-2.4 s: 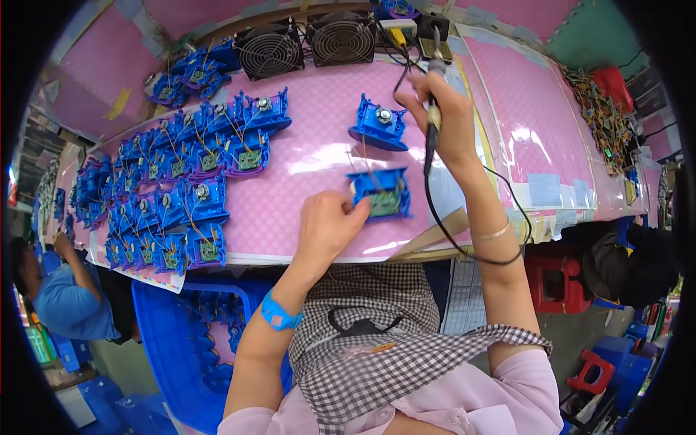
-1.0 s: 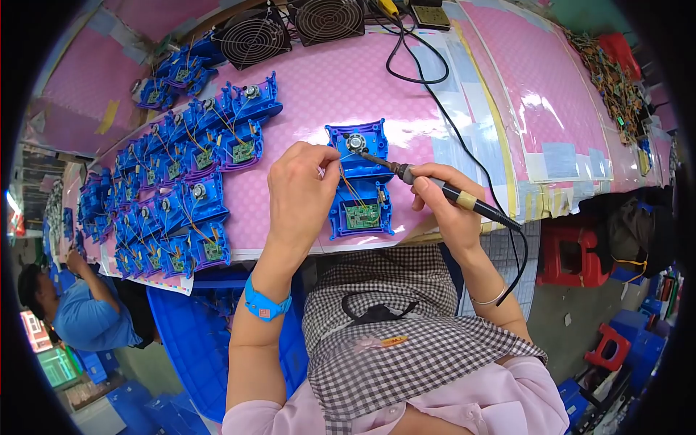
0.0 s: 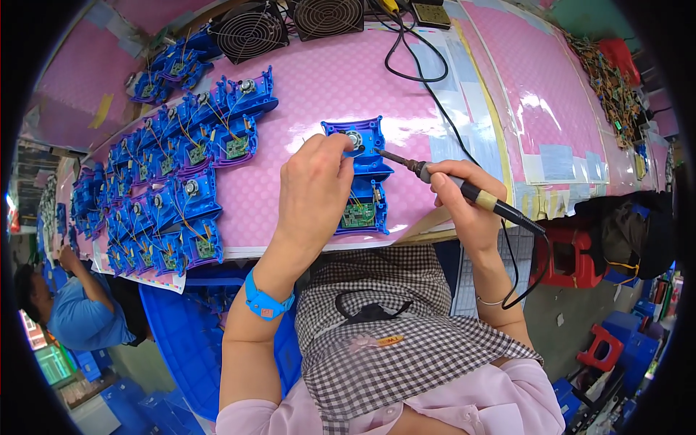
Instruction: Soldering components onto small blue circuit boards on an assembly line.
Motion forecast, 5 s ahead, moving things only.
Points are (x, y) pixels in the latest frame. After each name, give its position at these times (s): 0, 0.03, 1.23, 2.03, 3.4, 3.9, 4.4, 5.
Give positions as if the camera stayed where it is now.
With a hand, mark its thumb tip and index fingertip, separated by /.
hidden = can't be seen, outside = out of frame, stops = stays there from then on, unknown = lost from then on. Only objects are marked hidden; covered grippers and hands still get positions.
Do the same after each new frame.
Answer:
soldering iron: (451, 182) (452, 182) (447, 181) (446, 183) (461, 183) (463, 184) (445, 184) (431, 182)
thin solder wire: hidden hidden (311, 146) hidden hidden hidden (346, 154) hidden
left hand: (343, 161)/(346, 147) (347, 160)/(349, 146) (317, 155)/(309, 152) (355, 165)/(353, 158) (359, 161)/(356, 158) (352, 158)/(350, 148) (338, 155)/(332, 150) (346, 159)/(343, 152)
right hand: (437, 176)/(433, 166) (435, 176)/(431, 166) (431, 174)/(426, 163) (429, 177)/(425, 164) (443, 177)/(440, 164) (447, 175)/(444, 163) (428, 179)/(425, 166) (414, 177)/(410, 165)

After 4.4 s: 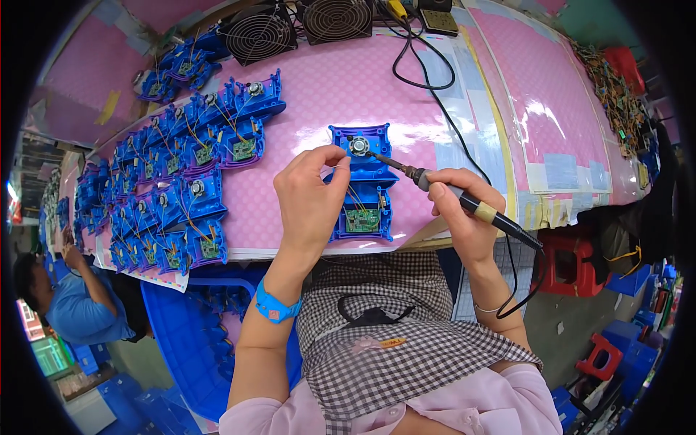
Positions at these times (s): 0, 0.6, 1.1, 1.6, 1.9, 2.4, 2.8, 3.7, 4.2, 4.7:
soldering iron: (450, 191) (437, 189) (452, 191) (451, 189) (443, 179) (358, 125) (412, 155) (482, 113) (495, 182) (455, 131)
blue toy shell half with circuit board: (362, 215) (362, 215) (362, 215) (362, 215) (362, 215) (296, 126) (297, 132) stops
blue toy shell half with speaker: (362, 151) (362, 151) (362, 151) (362, 151) (362, 151) (304, 90) (298, 87) stops
closed blue toy shell with yellow badge: hidden hidden hidden hidden hidden hidden hidden (277, 380) (287, 305) (419, 127)
thin solder wire: (353, 159) hidden hidden hidden (304, 193) (251, 321) hidden hidden hidden hidden
left hand: (346, 160)/(340, 154) (353, 164)/(350, 157) (352, 163)/(351, 156) (349, 162)/(347, 154) (284, 180)/(294, 192) (200, 283)/(229, 292) (234, 384)/(242, 390) (283, 375)/(280, 384) (274, 331)/(278, 291) (211, 325)/(222, 320)
right hand: (434, 187)/(431, 174) (420, 184)/(417, 172) (436, 185)/(432, 173) (436, 181)/(431, 167) (411, 222)/(421, 197) (331, 131)/(338, 98) (373, 138)/(382, 148) (438, 80)/(418, 82) (465, 171)/(475, 185) (420, 125)/(442, 127)

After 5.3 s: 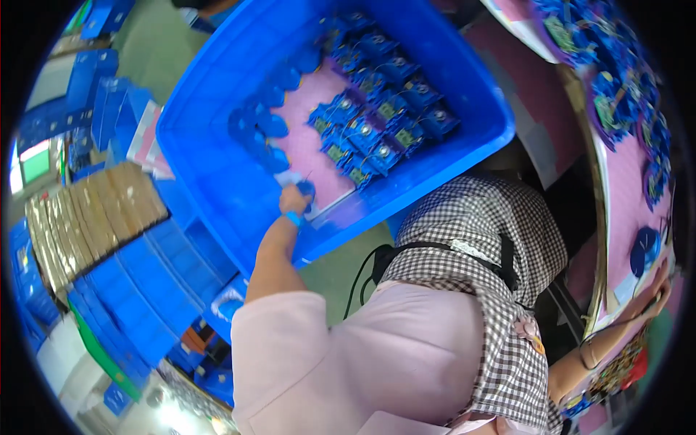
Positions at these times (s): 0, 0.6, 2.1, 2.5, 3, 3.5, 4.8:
soldering iron: (656, 299) (640, 264) (637, 292) (624, 294) (624, 274) (618, 313) (613, 297)
closed blue toy shell with yellow badge: (645, 250) (633, 236) (640, 299) stops
blue toy shell half with circuit board: (303, 194) (601, 268) (642, 285) (633, 276) (624, 270) stops
blue toy shell half with speaker: (307, 189) (578, 221) (631, 240) (644, 255) stops
thin solder wire: hidden hidden (602, 202) (608, 212) (615, 226) (622, 241) (633, 240)
left hand: (312, 197)/(297, 190) (576, 241)/(573, 203) (644, 225)/(636, 212) (630, 225)/(621, 220) (606, 243)/(602, 233) (651, 217)/(649, 217) (633, 233)/(636, 232)
right hand: (662, 274)/(660, 273) (623, 256)/(641, 262) (619, 283)/(627, 300) (612, 278)/(614, 297) (616, 272)/(616, 281) (622, 310)/(623, 296) (616, 290)/(621, 282)

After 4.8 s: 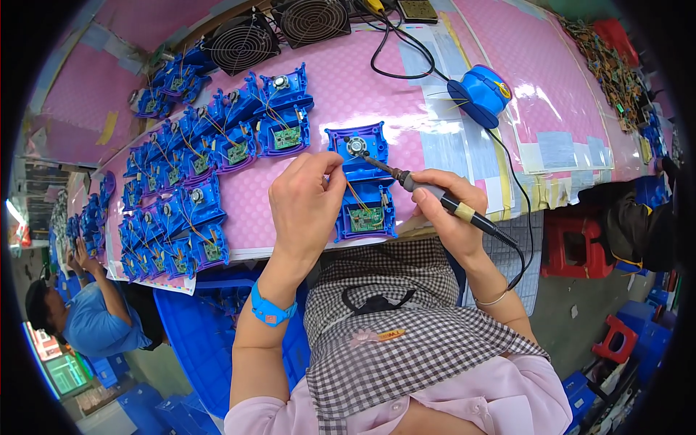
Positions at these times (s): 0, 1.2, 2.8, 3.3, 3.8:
soldering iron: (433, 194) (436, 193) (455, 178) (454, 179) hidden
thin solder wire: (348, 163) hidden (311, 167) hidden hidden
left hand: (336, 168)/(335, 162) (346, 166)/(345, 160) (318, 174)/(313, 179) (354, 162)/(351, 157) (364, 167)/(362, 162)
right hand: (419, 192)/(415, 175) (426, 192)/(423, 177) (436, 172)/(432, 161) (434, 172)/(430, 161) unknown

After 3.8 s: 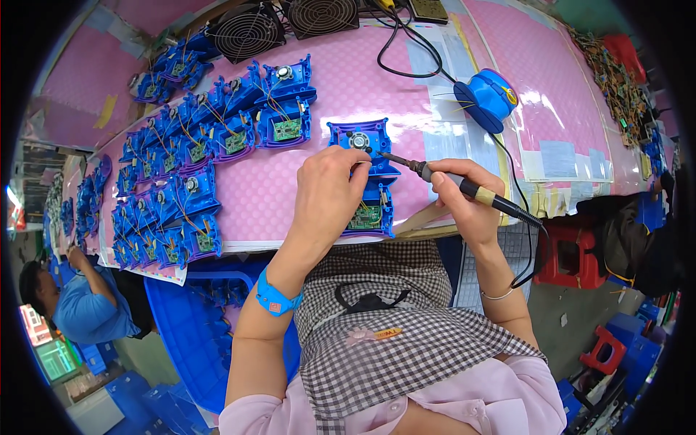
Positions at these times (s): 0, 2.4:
left hand: (364, 165)/(362, 159) (313, 162)/(309, 158)

